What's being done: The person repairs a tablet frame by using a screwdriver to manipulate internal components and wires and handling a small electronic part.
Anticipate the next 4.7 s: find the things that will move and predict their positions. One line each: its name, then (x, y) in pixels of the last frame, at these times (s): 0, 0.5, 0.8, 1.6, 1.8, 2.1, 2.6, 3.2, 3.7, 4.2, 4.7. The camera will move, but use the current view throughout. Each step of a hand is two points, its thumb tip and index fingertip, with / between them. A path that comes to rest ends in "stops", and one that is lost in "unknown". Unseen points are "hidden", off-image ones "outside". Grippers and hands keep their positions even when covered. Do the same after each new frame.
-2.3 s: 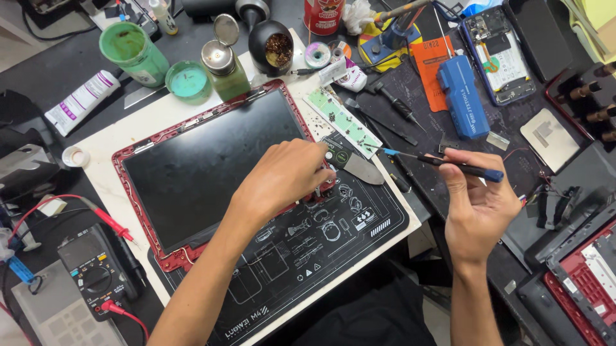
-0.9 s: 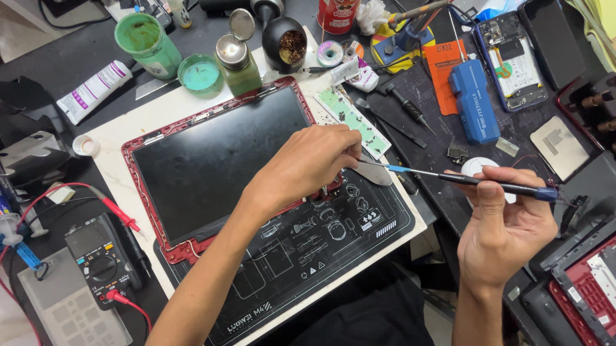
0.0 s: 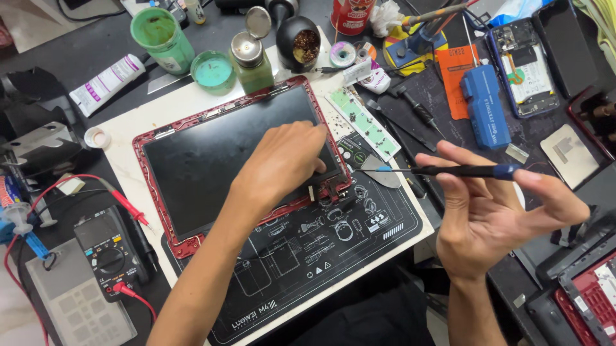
black and blue precision screwdriver: (433, 170) (395, 170) (388, 167) (388, 176) (390, 169) (384, 172) (392, 159) (445, 146) (486, 158) (528, 141) (476, 131)
left hand: (323, 164)/(312, 148) (339, 177)/(320, 166) (338, 178)/(319, 167) (335, 184)/(320, 164) (336, 184)/(319, 163) (335, 184)/(319, 163) (331, 183)/(313, 164) (335, 177)/(320, 158) (339, 175)/(315, 162) (342, 172)/(309, 165) (341, 171)/(307, 165)
right hand: (451, 164)/(501, 177) (397, 174)/(443, 160) (389, 174)/(428, 160) (382, 175)/(437, 159) (390, 171)/(438, 154) (381, 175)/(422, 156) (404, 163)/(452, 139) (467, 151)/(521, 151) (507, 164)/(571, 163) (509, 152)/(533, 117) (462, 145)/(470, 121)

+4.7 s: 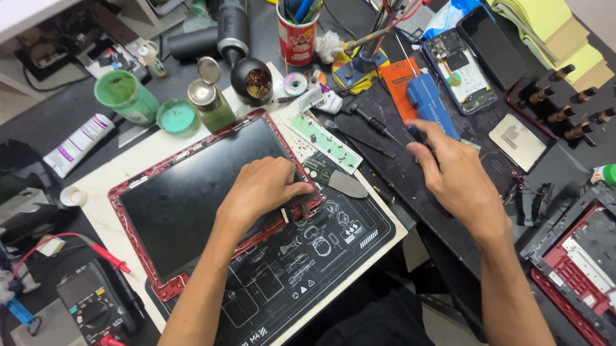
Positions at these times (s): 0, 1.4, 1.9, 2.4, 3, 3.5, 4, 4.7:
black and blue precision screwdriver: (420, 136) (359, 171) (343, 179) (336, 190) (280, 241) (189, 314) (163, 328) (202, 327)
small metal hinge bracket: hidden (341, 178) (329, 163) (319, 186) (249, 221) (164, 298) (152, 305) (175, 303)
left hand: (310, 191)/(278, 190) (342, 158)/(356, 159) (326, 146)/(333, 145) (300, 157)/(295, 155) outside outside outside (118, 340)/(108, 310)
right hand: (410, 151)/(414, 128) (349, 194)/(346, 162) (345, 181)/(335, 163) (334, 185)/(317, 177) (280, 242)/(253, 235) (198, 313)/(166, 309) (176, 324)/(150, 319) (210, 320)/(176, 316)

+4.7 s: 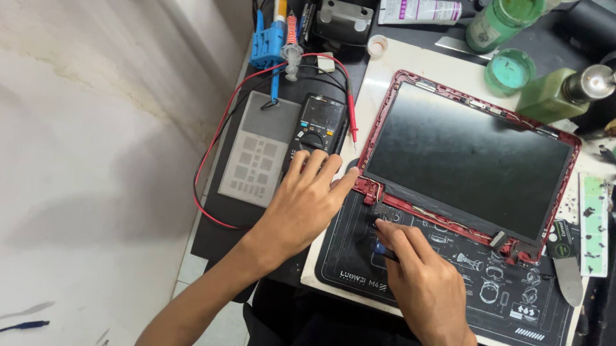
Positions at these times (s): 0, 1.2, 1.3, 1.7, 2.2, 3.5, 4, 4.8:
black and blue precision screwdriver: (385, 251) (370, 236) (365, 229) (354, 215) (414, 214) outside outside outside
small metal hinge bracket: (380, 211) (374, 197) (373, 191) (371, 185) (366, 191) stops
left hand: (336, 193)/(352, 167) (337, 198)/(353, 174) (333, 194)/(354, 172) (337, 196)/(359, 173) (340, 198)/(356, 179) (455, 230)/(490, 214) (568, 273)/(597, 267) (574, 275)/(593, 266)
right hand: (389, 251)/(380, 222) (379, 237)/(370, 208) (378, 230)/(368, 201) (372, 220)/(362, 190) (412, 222)/(408, 197) outside outside outside

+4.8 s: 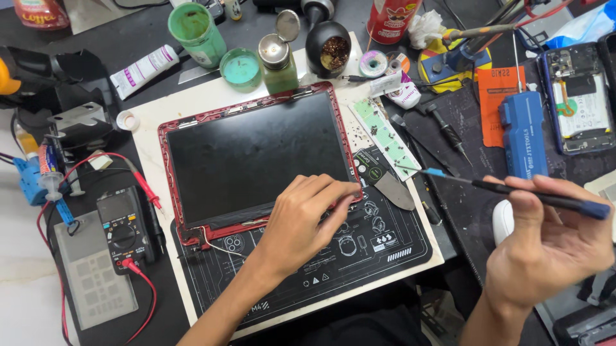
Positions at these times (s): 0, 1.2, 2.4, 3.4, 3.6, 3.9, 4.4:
black and blue precision screwdriver: (501, 188) (394, 209) (157, 263) (158, 260) (149, 268) (137, 268) (171, 252)
left hand: (349, 203)/(353, 188) (270, 221)/(279, 196) (198, 238)/(158, 185) (201, 234)/(161, 184) (199, 234)/(163, 184) (197, 231)/(161, 182) (195, 214)/(173, 179)
right hand: (526, 185)/(543, 188) (409, 205)/(429, 201) (165, 268)/(146, 255) (165, 268)/(164, 249) (167, 277)/(155, 259) (158, 278)/(148, 261) (193, 260)/(183, 247)

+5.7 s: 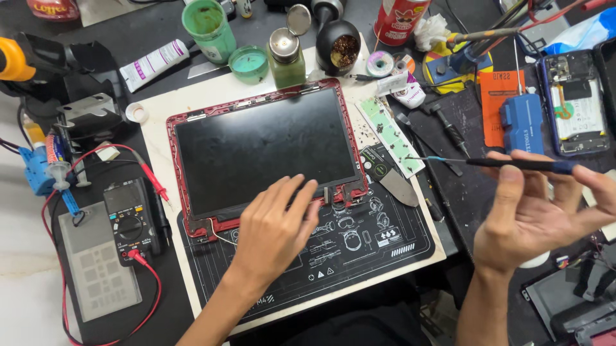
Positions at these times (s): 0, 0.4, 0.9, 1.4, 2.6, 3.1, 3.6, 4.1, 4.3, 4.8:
black and blue precision screwdriver: (489, 162) (492, 182) (442, 190) (432, 189) (439, 184) (440, 185) (444, 189) (412, 173) (405, 168) (399, 162)
left hand: (315, 204)/(309, 183) (344, 198)/(340, 179) (335, 197)/(328, 189) (336, 197)/(325, 194) (341, 206)/(328, 201) (340, 206)/(328, 203) (333, 208)/(335, 209) (349, 220)/(329, 167) (339, 212)/(339, 181) (332, 215)/(341, 193)
right hand: (511, 179)/(573, 176) (518, 189)/(606, 188) (470, 191)/(542, 196) (457, 192)/(532, 192) (469, 188)/(545, 171) (469, 187)/(544, 173) (474, 184)/(549, 177) (422, 173)/(472, 170) (411, 171)/(448, 160) (410, 166)/(447, 157)

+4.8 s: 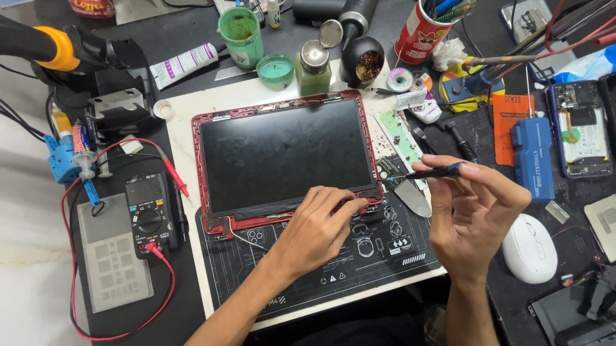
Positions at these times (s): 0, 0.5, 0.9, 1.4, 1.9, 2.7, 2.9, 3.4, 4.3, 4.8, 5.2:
black and blue precision screwdriver: (424, 174) (422, 171) (419, 176) (423, 182) (422, 179) (423, 171) (421, 172) (425, 175) (462, 170) (494, 170) (493, 180)
left hand: (349, 222)/(360, 201) (346, 223)/(352, 215) (345, 235)/(352, 225) (351, 233)/(347, 225) (340, 226)/(337, 221) (340, 225)/(332, 222) (335, 222)/(334, 218) (340, 217)/(337, 207) (355, 220)/(343, 212) (360, 219)/(349, 211) (356, 213)/(354, 203)
right hand: (433, 178)/(471, 172) (429, 174)/(471, 167) (422, 177)/(474, 169) (426, 182)/(478, 185) (422, 180)/(474, 180) (434, 175)/(473, 167) (432, 174)/(470, 167) (429, 174)/(482, 171) (471, 171)/(533, 165) (509, 179)/(567, 181) (513, 191)/(593, 186)

